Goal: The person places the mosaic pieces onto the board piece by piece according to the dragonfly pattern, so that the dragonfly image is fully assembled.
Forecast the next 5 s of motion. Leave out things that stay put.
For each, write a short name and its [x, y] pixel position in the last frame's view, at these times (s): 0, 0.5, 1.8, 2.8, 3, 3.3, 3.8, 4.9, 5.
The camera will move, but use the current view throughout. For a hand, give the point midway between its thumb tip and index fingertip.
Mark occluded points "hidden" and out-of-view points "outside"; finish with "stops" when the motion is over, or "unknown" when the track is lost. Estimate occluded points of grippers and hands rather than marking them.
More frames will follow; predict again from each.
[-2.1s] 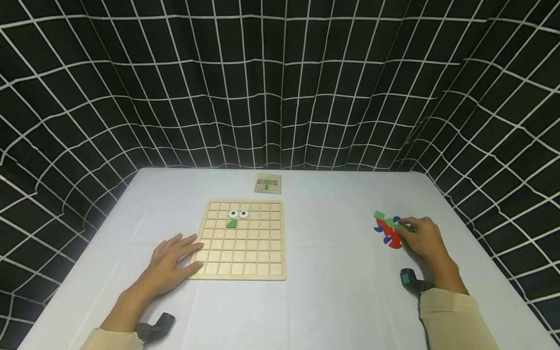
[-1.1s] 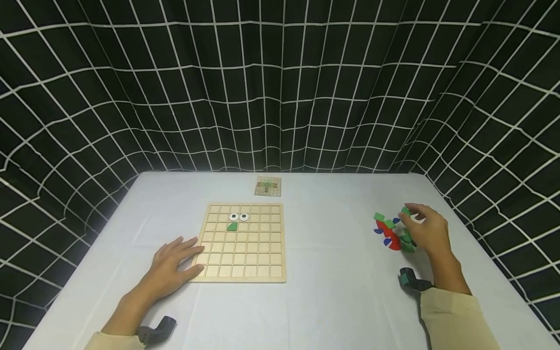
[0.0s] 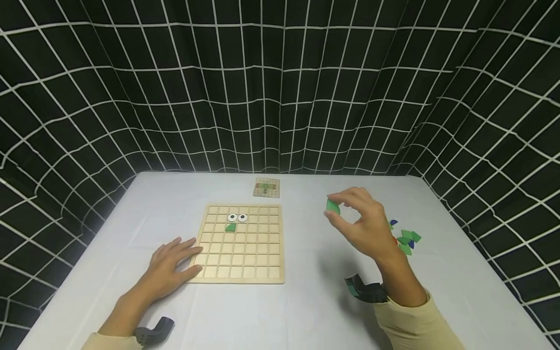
green quarter-circle piece: [333, 206] [292, 207] [242, 222] [241, 226] stops
right hand: [332, 206] [291, 208] [243, 221] [245, 224] [245, 224] [245, 217] [261, 206] [356, 199] [363, 199]

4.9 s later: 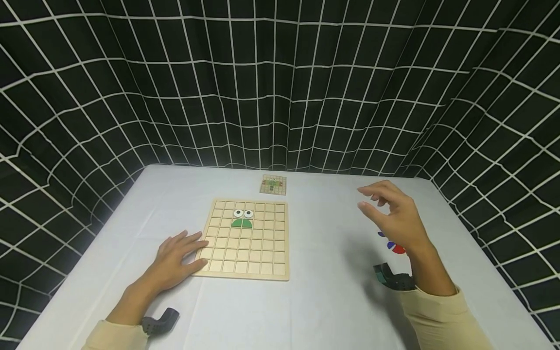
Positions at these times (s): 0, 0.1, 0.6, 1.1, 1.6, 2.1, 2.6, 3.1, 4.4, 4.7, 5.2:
green quarter-circle piece: [423, 239] [423, 239] [423, 239] [423, 239] [423, 239] [421, 239] [422, 238] [422, 238] [425, 242] [431, 238] [414, 217]
right hand: [366, 200] [373, 200] [402, 206] [427, 214] [438, 231] [431, 239] [433, 242] [430, 239] [429, 243] [432, 235] [415, 216]

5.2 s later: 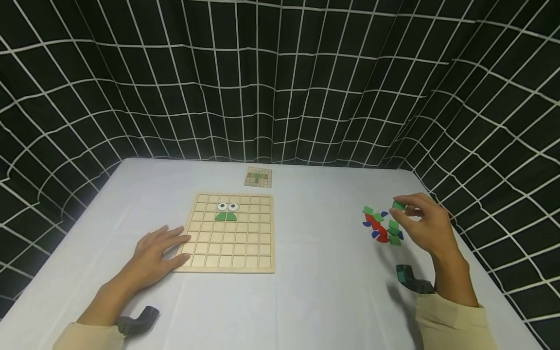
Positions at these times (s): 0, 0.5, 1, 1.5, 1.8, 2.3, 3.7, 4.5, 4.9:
green quarter-circle piece: [398, 206] [350, 197] [287, 202] [250, 208] [238, 213] [231, 221] [230, 226] stops
right hand: [398, 205] [351, 199] [285, 204] [248, 209] [237, 212] [231, 220] [236, 217] [283, 225] [330, 219]

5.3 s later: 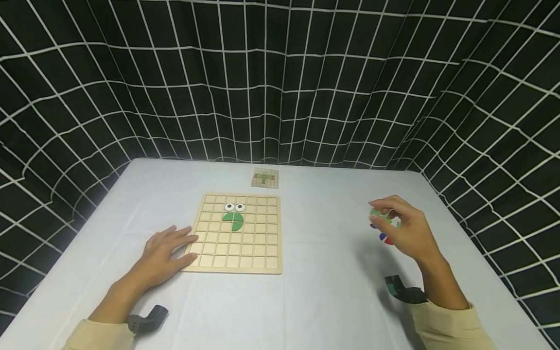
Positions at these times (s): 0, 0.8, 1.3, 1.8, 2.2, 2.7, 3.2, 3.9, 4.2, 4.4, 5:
green quarter-circle piece: [402, 234] [402, 234] [402, 234] [400, 233] [400, 232] [398, 230] [400, 230] [404, 228] [400, 211] [394, 203] [323, 197]
right hand: [377, 212] [413, 218] [414, 228] [411, 232] [411, 229] [404, 230] [411, 230] [414, 227] [410, 212] [401, 205] [332, 200]

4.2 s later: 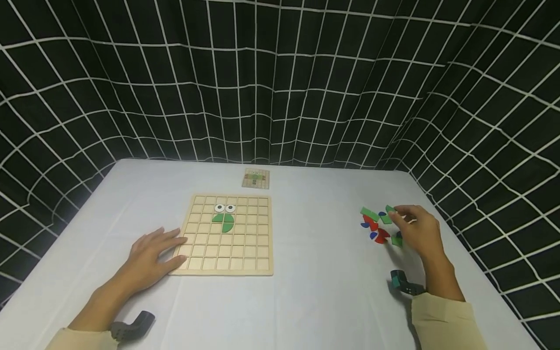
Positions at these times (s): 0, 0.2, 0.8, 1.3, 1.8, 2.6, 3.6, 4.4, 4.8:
green quarter-circle piece: [390, 210] [384, 202] [315, 197] [248, 203] [217, 212] [215, 226] stops
right hand: [399, 211] [391, 204] [323, 200] [255, 205] [222, 213] [220, 226] [222, 220] [294, 190] [349, 183]

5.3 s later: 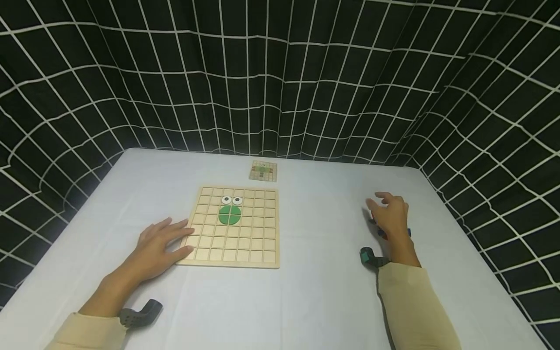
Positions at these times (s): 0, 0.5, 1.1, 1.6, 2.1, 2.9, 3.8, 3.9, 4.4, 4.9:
green square piece: [372, 207] [370, 207] [364, 198] [351, 186] [313, 180] [233, 192] [213, 206] stops
right hand: [380, 196] [380, 207] [372, 198] [360, 187] [321, 181] [240, 192] [219, 203] [218, 206] [220, 210] [233, 192]

